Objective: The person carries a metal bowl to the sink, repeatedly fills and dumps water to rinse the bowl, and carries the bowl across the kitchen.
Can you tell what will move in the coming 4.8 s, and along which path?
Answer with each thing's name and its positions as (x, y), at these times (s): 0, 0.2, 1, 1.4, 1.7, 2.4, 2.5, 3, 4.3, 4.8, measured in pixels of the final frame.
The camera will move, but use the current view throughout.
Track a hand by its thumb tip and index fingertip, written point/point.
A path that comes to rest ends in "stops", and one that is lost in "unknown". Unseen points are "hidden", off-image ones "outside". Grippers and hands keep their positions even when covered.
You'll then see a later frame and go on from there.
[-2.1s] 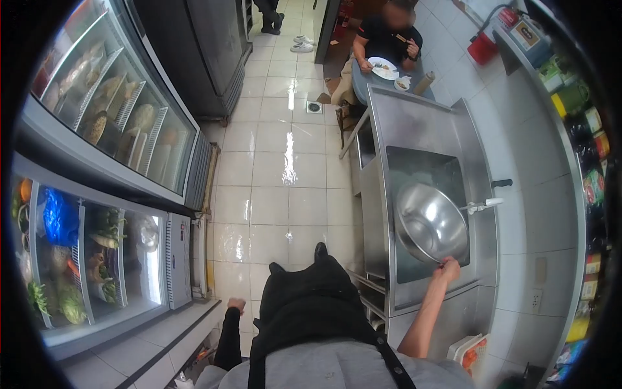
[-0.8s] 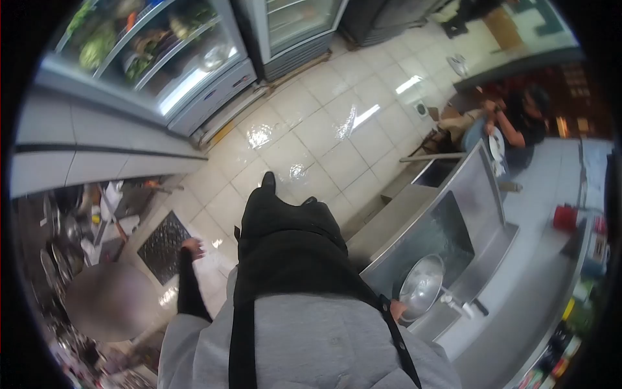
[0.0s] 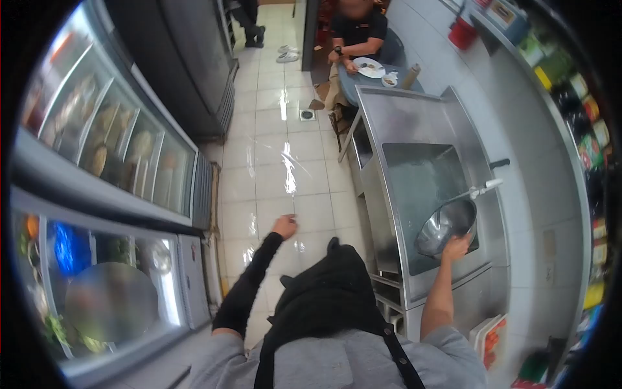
large stainless steel bowl: (446, 228) (435, 217) (412, 220) (428, 201) (430, 184) (302, 136) (278, 130) (252, 119) (263, 172) (213, 119)
left hand: (295, 224)/(295, 216) (352, 211)/(356, 202) (393, 193)/(390, 193) (414, 173)/(415, 171) (422, 150)/(424, 148) (324, 113)/(329, 115) (304, 111)/(309, 114) (276, 115)/(278, 119) (292, 163)/(293, 165) (257, 87)/(257, 92)
right hand: (458, 239)/(466, 236) (447, 229)/(454, 228) (427, 250)/(428, 249) (435, 240)/(437, 237) (422, 230)/(426, 231) (258, 151)/(260, 153) (238, 137)/(237, 138) (230, 110)/(228, 112) (245, 179)/(242, 181) (204, 101)/(201, 103)

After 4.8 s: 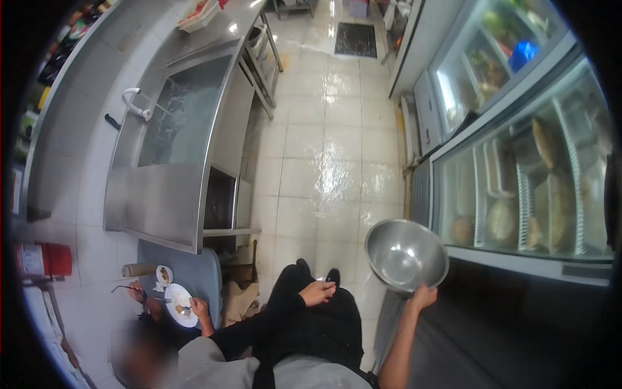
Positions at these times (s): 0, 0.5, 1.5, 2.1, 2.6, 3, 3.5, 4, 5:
large stainless steel bowl: (406, 255) (413, 197) (204, 29) (183, 95) (194, 112) (176, 99) (234, 54) (363, 91) (321, 65)
left hand: (334, 289)/(336, 287) (275, 204)/(279, 202) (231, 104)/(232, 106) (199, 114)/(205, 120) (191, 141)/(192, 144) (165, 131)/(162, 133) (198, 84)/(194, 83) (326, 105)/(323, 101) (292, 78)/(288, 76)
right hand: (421, 286)/(426, 283) (438, 233)/(443, 237) (230, 14)/(234, 11) (175, 78)/(175, 75) (200, 82)/(200, 84) (195, 71)/(194, 71) (273, 37)/(272, 36) (402, 89)/(401, 86) (351, 61)/(351, 60)

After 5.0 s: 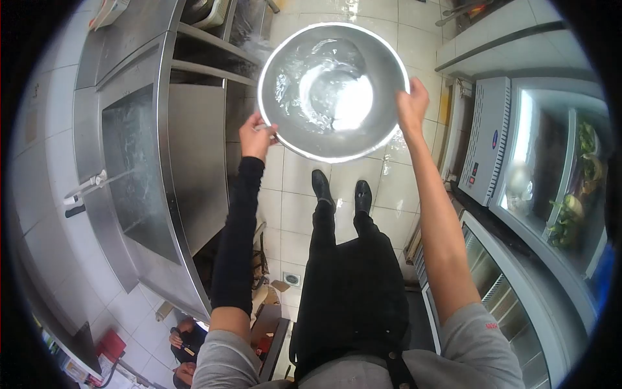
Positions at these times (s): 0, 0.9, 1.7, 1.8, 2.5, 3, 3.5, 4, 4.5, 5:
large stainless steel bowl: (334, 92) (412, 134) (400, 114) (304, 107) (78, 166) (156, 170) (141, 184) (96, 178) (156, 9) outside
left hand: (276, 126)/(268, 111) (364, 117)/(360, 123) (268, 256)/(269, 239) (252, 271)/(254, 254) (133, 193)/(141, 187) (168, 207)/(174, 206) (147, 227)/(144, 227) (100, 223)/(96, 227) (106, 67)/(96, 72) outside
right hand: (403, 93)/(403, 86) (460, 131)/(456, 133) (466, 155)/(474, 160) (411, 137)/(428, 141) (87, 168)/(79, 168) (136, 138)/(141, 132) (142, 142)/(143, 137) (106, 131)/(105, 127) outside outside

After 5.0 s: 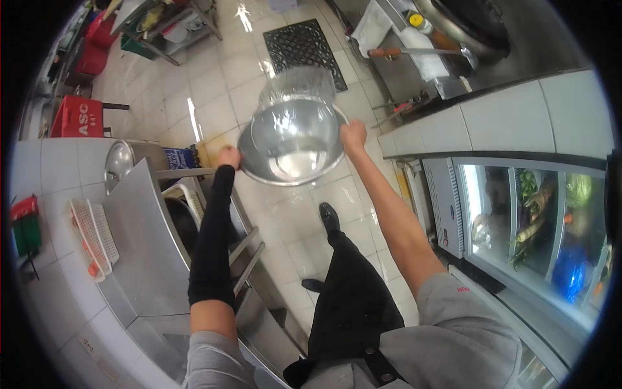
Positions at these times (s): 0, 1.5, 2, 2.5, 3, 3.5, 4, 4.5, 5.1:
large stainless steel bowl: (293, 141) (276, 92) (299, 88) (231, 135) (201, 348) outside (232, 373) (243, 357) (234, 380)
left hand: (237, 150)/(235, 154) (218, 86)/(218, 92) (262, 174)/(262, 169) (294, 254)/(298, 248) (299, 323)/(300, 319) (292, 363)/(288, 357) (257, 378)/(260, 375) (268, 372)/(268, 372) outside
right hand: (346, 128)/(347, 128) (323, 87)/(322, 86) (343, 96)/(344, 92) (299, 120)/(298, 107) (208, 332)/(196, 330) outside (215, 368)/(210, 364) (222, 341)/(220, 337) (226, 361)/(224, 359)

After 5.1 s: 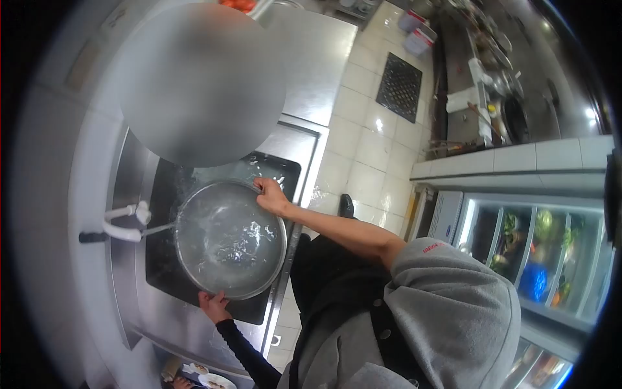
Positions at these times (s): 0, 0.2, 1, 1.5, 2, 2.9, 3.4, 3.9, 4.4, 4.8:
large stainless steel bowl: (230, 239) (257, 218) (396, 138) (373, 147) (399, 120) (450, 68) (456, 47) (465, 29) (450, 9) outside
left hand: (221, 292)/(212, 291) (232, 282)/(220, 282) (359, 155)/(356, 150) (352, 135)/(351, 133) unknown
right hand: (262, 195)/(260, 192) (301, 175)/(300, 171) (428, 145)/(430, 143) (389, 160)/(390, 158) unknown

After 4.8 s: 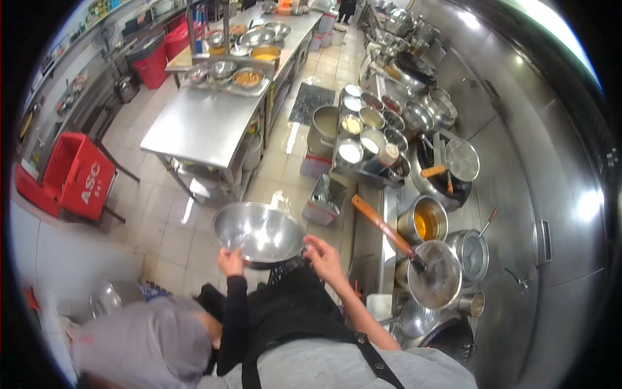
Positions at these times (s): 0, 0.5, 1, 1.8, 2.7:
large stainless steel bowl: (259, 234) (220, 236) (213, 271) (166, 375) hidden
left hand: (237, 250)/(232, 252) (214, 262)/(214, 266) (222, 298)/(225, 304) outside outside
right hand: (310, 247)/(308, 238) (266, 195)/(261, 195) (246, 226)/(247, 226) (161, 348)/(153, 342) unknown

